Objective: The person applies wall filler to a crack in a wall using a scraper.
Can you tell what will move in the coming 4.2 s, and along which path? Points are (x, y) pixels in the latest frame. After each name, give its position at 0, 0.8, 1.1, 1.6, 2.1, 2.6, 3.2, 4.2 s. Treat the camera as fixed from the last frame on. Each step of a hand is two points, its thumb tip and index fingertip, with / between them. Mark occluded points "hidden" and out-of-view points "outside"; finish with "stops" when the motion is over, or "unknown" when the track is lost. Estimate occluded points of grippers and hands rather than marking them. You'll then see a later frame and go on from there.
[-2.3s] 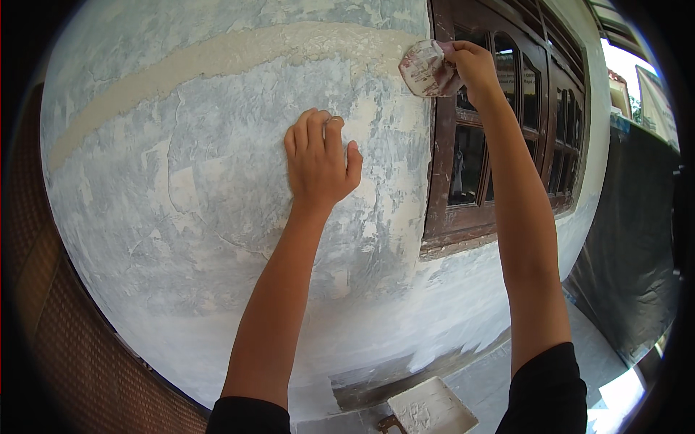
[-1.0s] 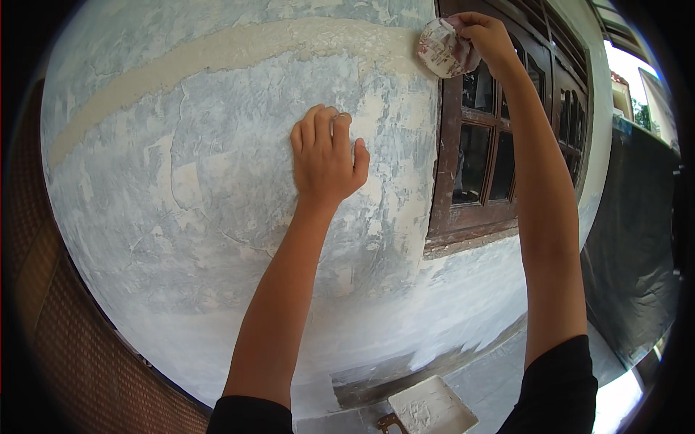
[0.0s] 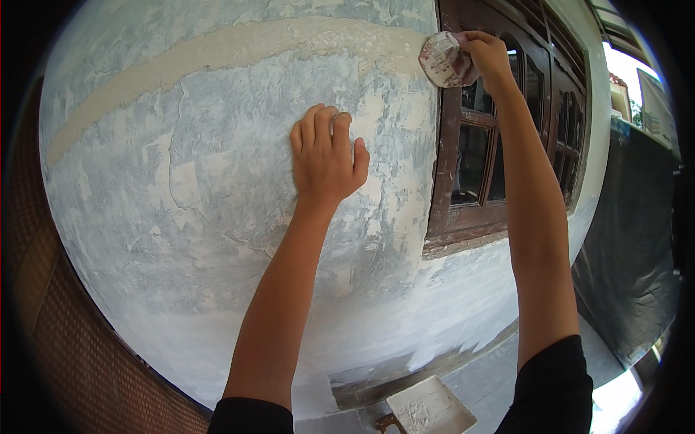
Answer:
filler-smeared reddish plastic scraper: (447, 60) (444, 55) (450, 42) (441, 49) (443, 44) (449, 37) (443, 46) (440, 354)
right hand: (464, 42)/(458, 36) (459, 38)/(451, 34) (465, 30)/(456, 22) (452, 28)/(439, 20) (455, 28)/(442, 19) (461, 22)/(449, 14) (467, 32)/(459, 24) (451, 346)/(450, 341)

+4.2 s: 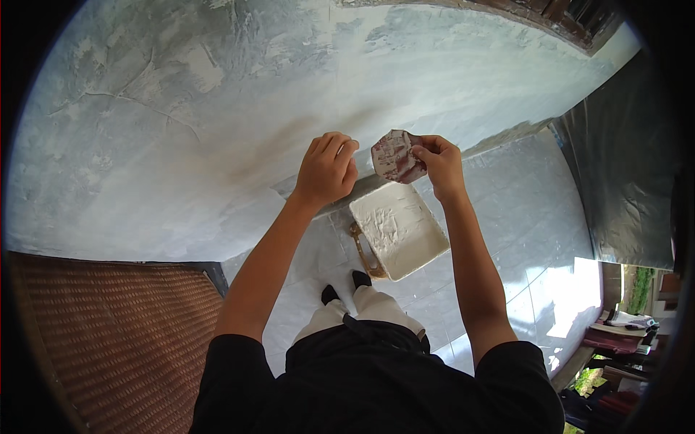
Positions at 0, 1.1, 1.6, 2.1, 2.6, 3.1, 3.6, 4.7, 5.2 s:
filler-smeared reddish plastic scraper: (399, 156) (386, 236) (376, 229) (387, 239) (396, 237) (395, 231) (420, 166) hidden hidden
left hand: (348, 161)/(354, 149) (363, 263)/(360, 251) (356, 271)/(352, 258) (351, 274)/(348, 260) (349, 275)/(345, 263) (353, 270)/(350, 259) (354, 197)/(355, 180) unknown
right hand: (414, 147)/(413, 140) (394, 230)/(395, 230) (381, 223)/(381, 224) (394, 229)/(392, 227) (406, 232)/(405, 228) (408, 230)/(406, 226) (438, 172)/(436, 165) unknown

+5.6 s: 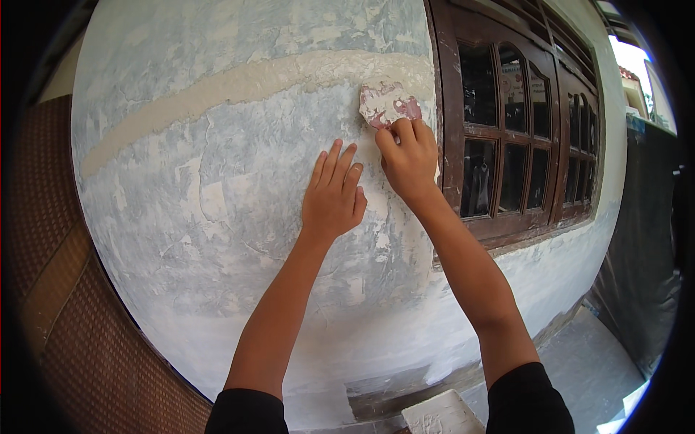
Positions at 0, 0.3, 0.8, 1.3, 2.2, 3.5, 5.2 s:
filler-smeared reddish plastic scraper: (389, 105) (386, 109) (418, 116) (403, 103) (422, 61) (414, 77) (420, 67)
right hand: (382, 139)/(384, 138) (376, 149)/(379, 147) (425, 146)/(431, 147) (419, 123)/(428, 124) (441, 41)/(437, 36) (437, 60)/(433, 56) (432, 40)/(427, 37)

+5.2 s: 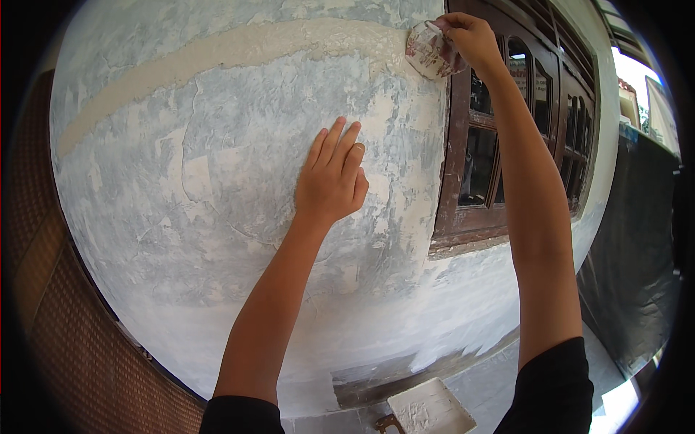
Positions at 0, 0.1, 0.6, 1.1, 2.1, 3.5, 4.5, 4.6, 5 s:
filler-smeared reddish plastic scraper: (434, 50) (444, 39) (437, 40) (402, 88) (392, 88) (395, 91) (457, 69) (458, 58) (448, 63)
right hand: (451, 25)/(445, 21) (454, 22)/(447, 18) (458, 28)/(452, 24) (417, 112)/(411, 109) (409, 112)/(408, 111) (412, 114)/(413, 113) (481, 71)/(481, 67) (484, 64)/(482, 60) (471, 63)/(472, 63)

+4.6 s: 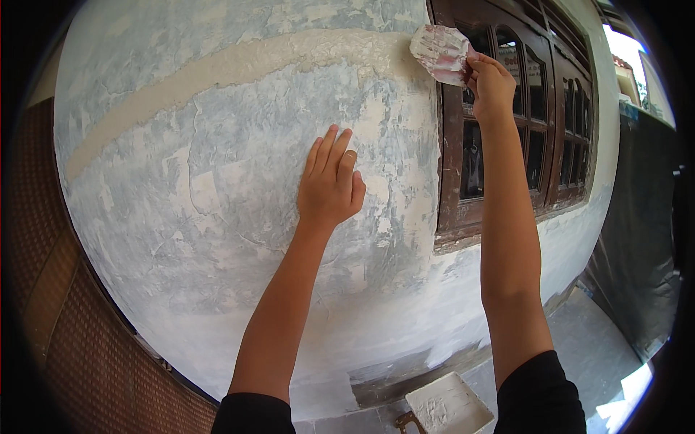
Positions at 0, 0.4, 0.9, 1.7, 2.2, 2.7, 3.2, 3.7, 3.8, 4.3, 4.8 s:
filler-smeared reddish plastic scraper: (442, 54) (434, 61) (421, 61) (459, 117) (473, 278) (475, 358) (459, 397) (439, 408) (435, 409) (429, 416) (430, 418)
left hand: (353, 172)/(355, 155) (354, 172)/(355, 155) (354, 173)/(355, 154) (353, 171)/(354, 153) (415, 313)/(417, 312) (433, 391)/(434, 390) (421, 430)/(420, 426) outside outside outside outside
right hand: (467, 58)/(466, 54) (456, 58)/(457, 57) (449, 60)/(449, 57) (487, 119)/(488, 113) (494, 270)/(495, 265) (489, 352)/(490, 350) (470, 397)/(472, 390) (447, 403)/(448, 402) (442, 403)/(443, 403) (433, 408)/(433, 409) (433, 411)/(431, 411)

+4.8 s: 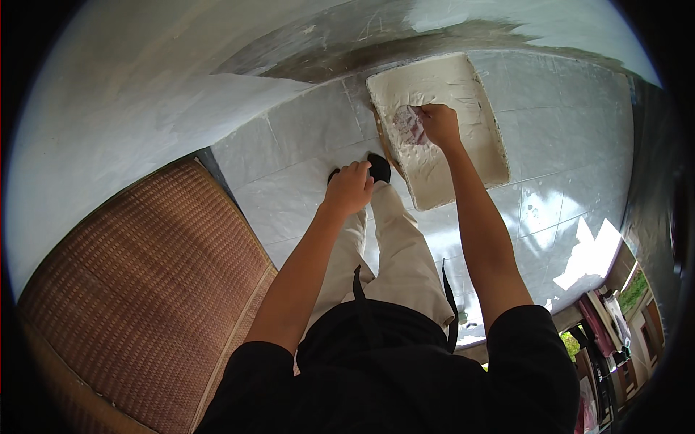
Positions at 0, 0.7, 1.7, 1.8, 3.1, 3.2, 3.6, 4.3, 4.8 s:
filler-smeared reddish plastic scraper: (412, 125) (424, 118) hidden hidden hidden hidden hidden hidden hidden
left hand: (369, 181)/(366, 166) (357, 186)/(355, 171) (303, 19)/outside (284, 9)/outside unknown
right hand: (418, 114)/(416, 111) (440, 113)/(435, 107) unknown

